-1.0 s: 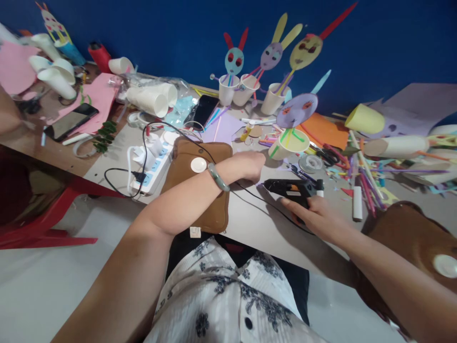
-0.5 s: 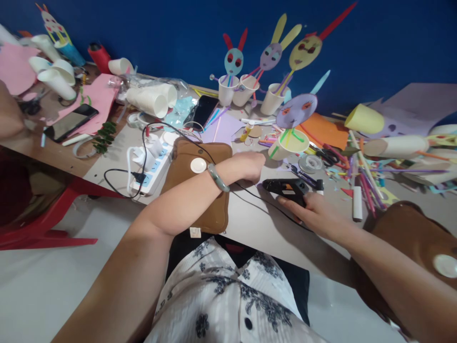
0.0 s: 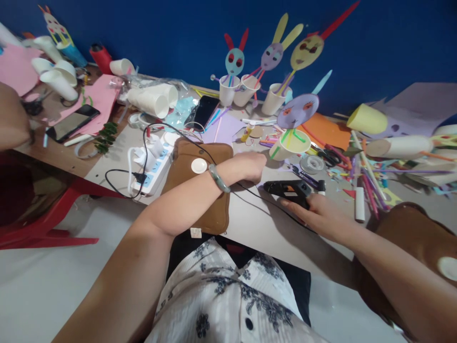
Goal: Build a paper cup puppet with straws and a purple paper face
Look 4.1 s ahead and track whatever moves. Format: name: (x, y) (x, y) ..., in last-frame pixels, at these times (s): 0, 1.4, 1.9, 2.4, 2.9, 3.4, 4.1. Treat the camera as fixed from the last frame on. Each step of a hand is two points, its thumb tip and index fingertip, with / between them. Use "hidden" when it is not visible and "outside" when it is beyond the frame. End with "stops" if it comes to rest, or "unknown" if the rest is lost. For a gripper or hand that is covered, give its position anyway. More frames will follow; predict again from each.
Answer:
black hot glue gun: (293, 191) (304, 193) (285, 220) stops
small purple paper piece: hidden (261, 185) (261, 185) (261, 185) (269, 177) (295, 158) (302, 151)
left hand: (253, 181)/(256, 177) (251, 180)/(256, 178) (253, 180)/(254, 174) (256, 179)/(253, 175) (255, 170)/(257, 172) (280, 155)/(274, 161) (278, 152)/(274, 155)
right hand: (279, 200)/(300, 215) (288, 202)/(299, 210) (282, 200)/(288, 204) (266, 181)/(262, 181) (270, 177)/(268, 180) (279, 163)/(282, 166) (285, 160)/(288, 159)

